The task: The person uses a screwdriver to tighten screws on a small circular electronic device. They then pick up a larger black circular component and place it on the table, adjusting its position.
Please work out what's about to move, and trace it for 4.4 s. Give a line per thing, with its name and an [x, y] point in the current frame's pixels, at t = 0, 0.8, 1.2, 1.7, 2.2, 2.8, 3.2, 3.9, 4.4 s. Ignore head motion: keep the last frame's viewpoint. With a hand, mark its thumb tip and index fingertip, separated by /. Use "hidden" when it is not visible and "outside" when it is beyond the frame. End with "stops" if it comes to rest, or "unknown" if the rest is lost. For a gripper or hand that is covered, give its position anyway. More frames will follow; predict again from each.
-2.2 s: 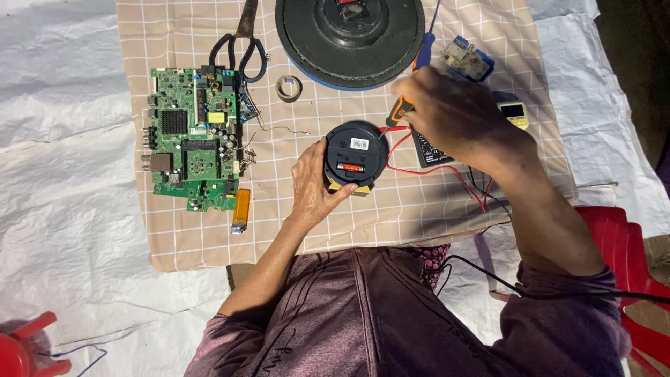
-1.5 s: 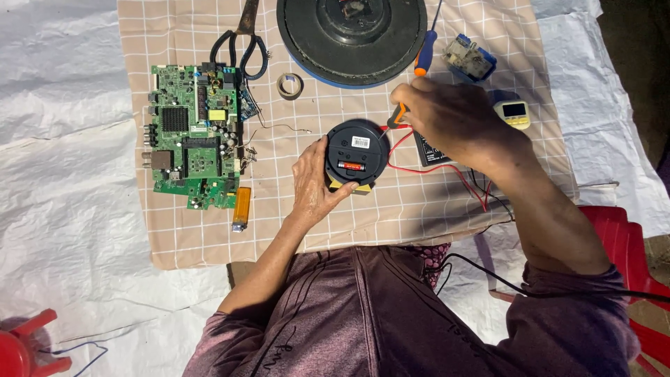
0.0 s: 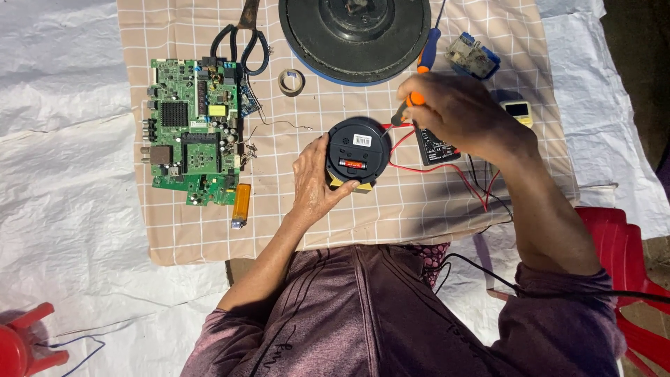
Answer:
orange and black screwdriver: [401, 114] [405, 115] [404, 114] [403, 114] [404, 112] [407, 107] [419, 98] [454, 94] [486, 104]
left hand: [356, 182]/[326, 135] [357, 182]/[327, 136] [357, 182]/[327, 136] [359, 185]/[326, 135] [356, 182]/[327, 136] [356, 182]/[326, 136] [356, 184]/[326, 137] [307, 112]/[308, 94] [307, 97]/[310, 92]
right hand: [412, 109]/[407, 100] [413, 102]/[420, 97] [406, 105]/[421, 93] [413, 111]/[404, 101] [407, 103]/[422, 93] [406, 92]/[418, 78] [425, 78]/[434, 64] [483, 100]/[485, 82] [520, 114]/[526, 99]

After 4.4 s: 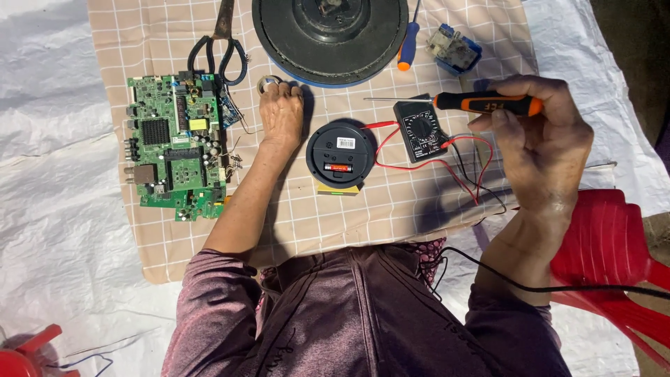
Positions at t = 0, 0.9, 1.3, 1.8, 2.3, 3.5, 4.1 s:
orange and black screwdriver: [463, 102] [439, 112] [439, 111] [436, 113] [434, 109] [403, 126] [400, 127]
left hand: [291, 101]/[294, 96] [276, 102]/[273, 97] [291, 94]/[283, 95] [292, 94]/[286, 94] [290, 116]/[293, 119] [313, 174]/[316, 174] [314, 174]/[318, 173]
right hand: [498, 109]/[503, 93] [470, 119]/[484, 104] [475, 121]/[483, 104] [469, 119]/[481, 106] [467, 112]/[480, 91] [435, 122]/[440, 83] [427, 121]/[433, 85]

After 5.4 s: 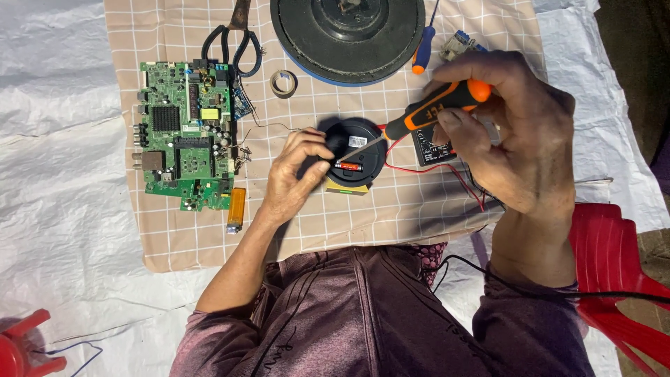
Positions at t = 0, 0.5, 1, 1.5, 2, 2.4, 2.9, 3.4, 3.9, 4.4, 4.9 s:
orange and black screwdriver: [417, 117] [375, 90] [368, 88] [375, 98] [371, 100] [367, 101] [364, 106] [362, 105] [359, 110] [355, 118] [360, 106]
left hand: [327, 164]/[332, 158] [301, 157]/[300, 142] [312, 158]/[311, 144] [324, 145]/[317, 138] [323, 146]/[321, 146] [323, 148]/[323, 147] [325, 149]/[324, 148] [327, 150]/[325, 148] [329, 152]/[329, 151] stops
right hand: [444, 107]/[445, 77] [394, 80]/[386, 56] [386, 77]/[376, 56] [402, 87]/[392, 62] [396, 88]/[385, 66] [391, 90]/[378, 69] [387, 97]/[373, 72] [385, 94]/[371, 72] [372, 105]/[365, 86] [366, 115]/[362, 92] [373, 99]/[368, 78]

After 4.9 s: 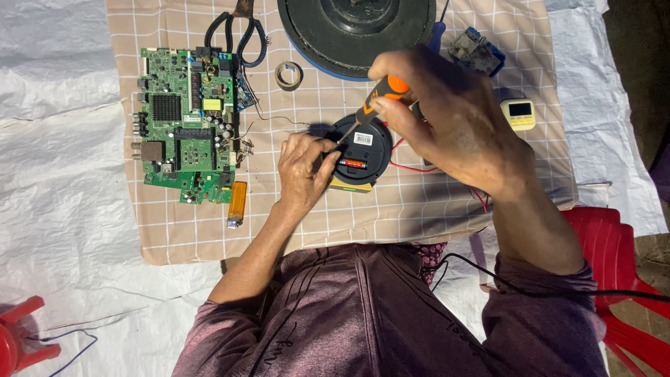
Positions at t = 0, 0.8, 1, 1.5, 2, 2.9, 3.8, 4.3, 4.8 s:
orange and black screwdriver: [372, 106] [368, 82] [368, 81] [365, 81] [379, 70] [383, 77] [371, 96] [374, 88] [357, 90]
left hand: [338, 150]/[334, 147] [320, 149]/[320, 142] [322, 149]/[322, 142] [321, 149]/[322, 142] [322, 147]/[319, 131] [327, 147]/[326, 144] [328, 149]/[328, 149] [328, 150]/[323, 144] [325, 155]/[321, 146]
right hand: [385, 99]/[382, 77] [379, 60]/[381, 46] [378, 60]/[381, 48] [375, 58]/[377, 46] [398, 42]/[396, 27] [403, 48]/[402, 33] [391, 79]/[386, 58] [393, 71]/[389, 47] [369, 79]/[364, 59]

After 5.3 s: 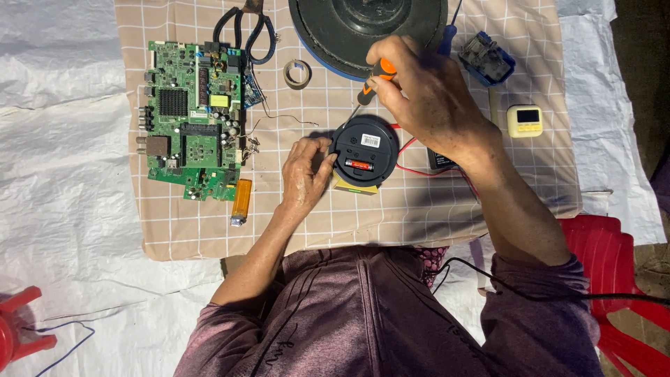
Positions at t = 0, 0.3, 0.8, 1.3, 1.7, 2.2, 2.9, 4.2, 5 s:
orange and black screwdriver: [367, 93] [367, 95] [364, 99] [368, 103] [375, 104] [367, 106] [368, 107] [371, 104] [382, 99]
right hand: [382, 81]/[377, 61] [383, 83]/[375, 67] [377, 91]/[371, 71] [376, 96]/[375, 77] [400, 108]/[384, 84] [375, 98]/[382, 89] [376, 104]/[384, 92] [387, 98]/[386, 87] [397, 89]/[401, 79]

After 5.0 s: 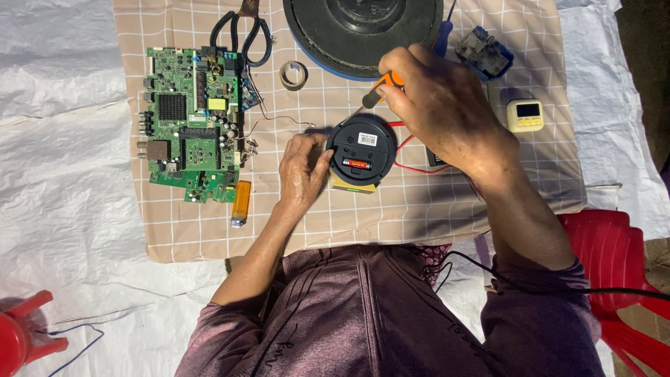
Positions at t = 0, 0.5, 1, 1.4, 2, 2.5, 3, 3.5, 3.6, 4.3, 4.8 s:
orange and black screwdriver: [373, 96] [386, 96] [383, 97] [379, 97] [376, 99] [369, 94] [363, 96] [375, 98] [371, 99] [361, 101] [356, 102]
left hand: [329, 152]/[324, 140] [333, 140]/[327, 130] [333, 142]/[328, 137] [331, 139]/[327, 137] [330, 139]/[328, 141] [328, 144]/[324, 140] [329, 145]/[326, 137] [361, 174]/[335, 129] stops
right hand: [387, 85]/[390, 75] [413, 77]/[411, 73] [409, 80]/[410, 76] [405, 78]/[404, 74] [403, 78]/[398, 73] [383, 78]/[388, 63] [364, 84]/[380, 79] [371, 81]/[396, 78] [370, 78]/[392, 77] [355, 85]/[379, 81] [349, 85]/[374, 83]

